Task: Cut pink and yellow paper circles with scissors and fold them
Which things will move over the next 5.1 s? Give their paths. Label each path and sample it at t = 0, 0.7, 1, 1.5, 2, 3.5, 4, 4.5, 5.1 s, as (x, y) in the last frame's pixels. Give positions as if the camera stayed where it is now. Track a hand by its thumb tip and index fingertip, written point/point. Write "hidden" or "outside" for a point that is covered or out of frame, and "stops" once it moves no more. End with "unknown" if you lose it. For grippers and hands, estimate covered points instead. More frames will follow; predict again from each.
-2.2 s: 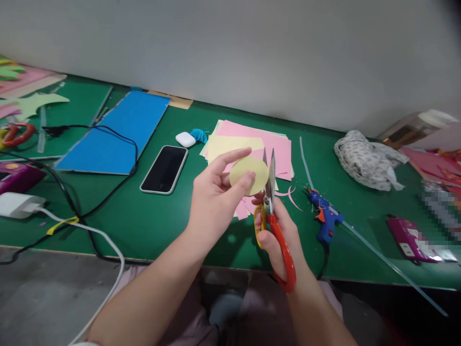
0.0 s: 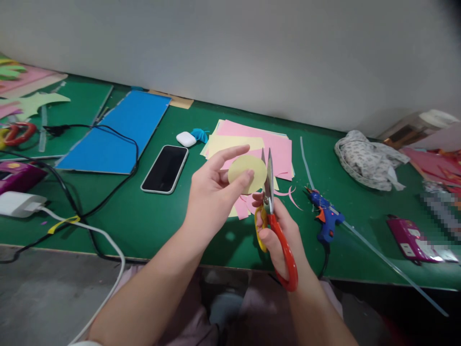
right hand: (257, 226)/(252, 199) (258, 228)/(252, 200) (256, 229)/(251, 200) (261, 239)/(252, 196) (262, 234)/(252, 196) (262, 233)/(252, 195) (261, 229)/(252, 200) (259, 227)/(251, 201) (256, 226)/(252, 200)

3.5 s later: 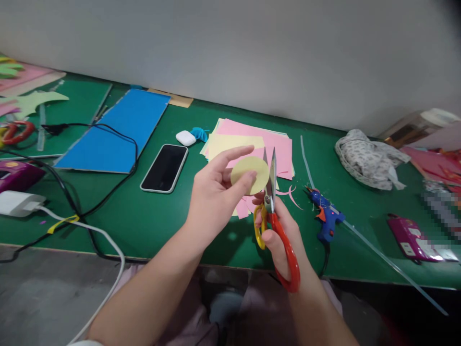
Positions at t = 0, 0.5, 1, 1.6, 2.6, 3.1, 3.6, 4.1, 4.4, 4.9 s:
left hand: (257, 173)/(253, 150) (257, 173)/(252, 149) (254, 171)/(249, 147) (253, 170)/(247, 145) (251, 168)/(244, 143) (251, 167)/(244, 142) (253, 169)/(246, 145) (253, 169)/(248, 145) (252, 169)/(246, 145) (251, 167)/(245, 143)

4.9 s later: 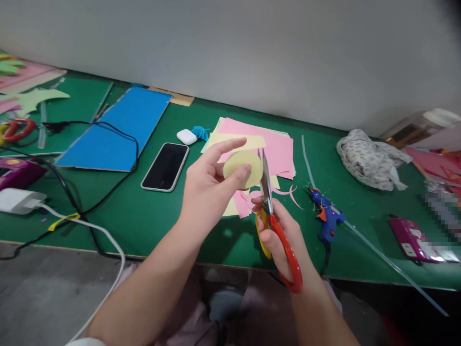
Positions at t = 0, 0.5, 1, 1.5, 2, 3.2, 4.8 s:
scissors with red and yellow handles: (269, 206) (272, 205) (270, 205) (270, 206) (270, 206) (310, 197) (281, 195)
yellow paper circle: (243, 169) (242, 170) (246, 173) (246, 173) (245, 171) (274, 198) (224, 188)
left hand: (251, 166)/(245, 141) (250, 166)/(244, 142) (254, 169)/(248, 144) (254, 169)/(249, 144) (251, 168)/(247, 143) (280, 205)/(279, 182) unknown
right hand: (258, 229)/(251, 201) (269, 240)/(255, 195) (265, 240)/(253, 197) (263, 235)/(253, 200) (260, 230)/(252, 201) (290, 200)/(293, 185) (273, 195)/(275, 181)

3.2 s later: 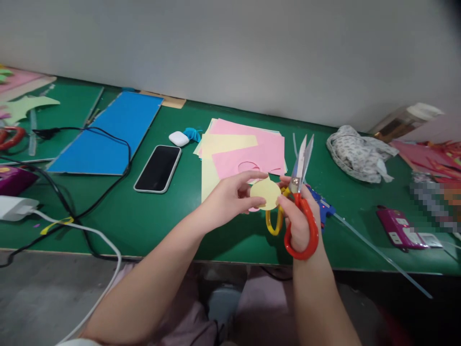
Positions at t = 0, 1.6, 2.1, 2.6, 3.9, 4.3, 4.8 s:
scissors with red and yellow handles: (295, 191) (272, 192) (258, 191) (278, 187) (284, 189) (292, 186) (285, 189)
yellow paper circle: (265, 194) (217, 188) (217, 188) (217, 188) (217, 188) (217, 188) hidden
pink paper circle: hidden (251, 200) (251, 200) hidden (257, 196) (253, 225) (248, 183)
right hand: (277, 195)/(279, 180) (264, 192)/(266, 178) (256, 195)/(257, 183) (263, 187)/(270, 177) (268, 183)/(274, 174) (278, 177)/(283, 171) (274, 181)/(276, 173)

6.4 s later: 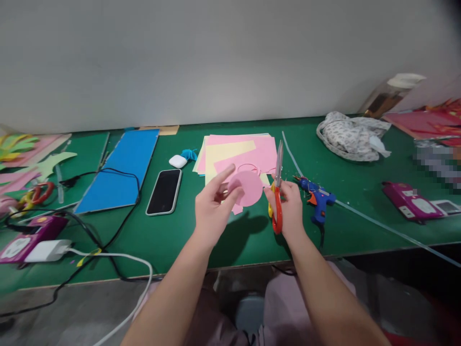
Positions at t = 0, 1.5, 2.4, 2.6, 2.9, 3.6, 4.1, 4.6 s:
scissors with red and yellow handles: (277, 188) (264, 201) (252, 206) stops
pink paper circle: (246, 188) (233, 185) stops
left hand: (242, 188)/(233, 169) (241, 183)/(236, 184) (233, 180)/(232, 181) stops
right hand: (264, 187)/(267, 180) (251, 219)/(252, 189) (238, 230)/(241, 195) (237, 229)/(241, 196) (239, 227)/(241, 195) stops

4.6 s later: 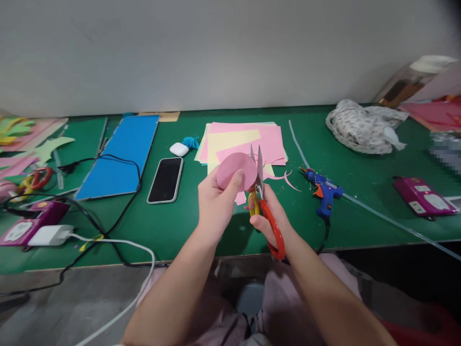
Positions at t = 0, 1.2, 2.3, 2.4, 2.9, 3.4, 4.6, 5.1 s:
scissors with red and yellow handles: (259, 196) (258, 197) (258, 197) (258, 197) (257, 196) (263, 192) (297, 181) (274, 192)
pink paper circle: (236, 172) (233, 171) (230, 169) (230, 169) (227, 168) (232, 170) (262, 189) (240, 172)
left hand: (242, 169)/(240, 169) (240, 168)/(238, 165) (237, 167)/(233, 164) (236, 167)/(233, 163) (233, 166)/(229, 160) (239, 168)/(234, 164) (267, 182)/(258, 167) (244, 169)/(241, 167)
right hand: (248, 218)/(246, 188) (248, 212)/(244, 190) (249, 211)/(244, 193) (249, 210)/(244, 193) (249, 210)/(243, 195) (255, 207)/(250, 182) (272, 185)/(286, 168) (260, 203)/(261, 176)

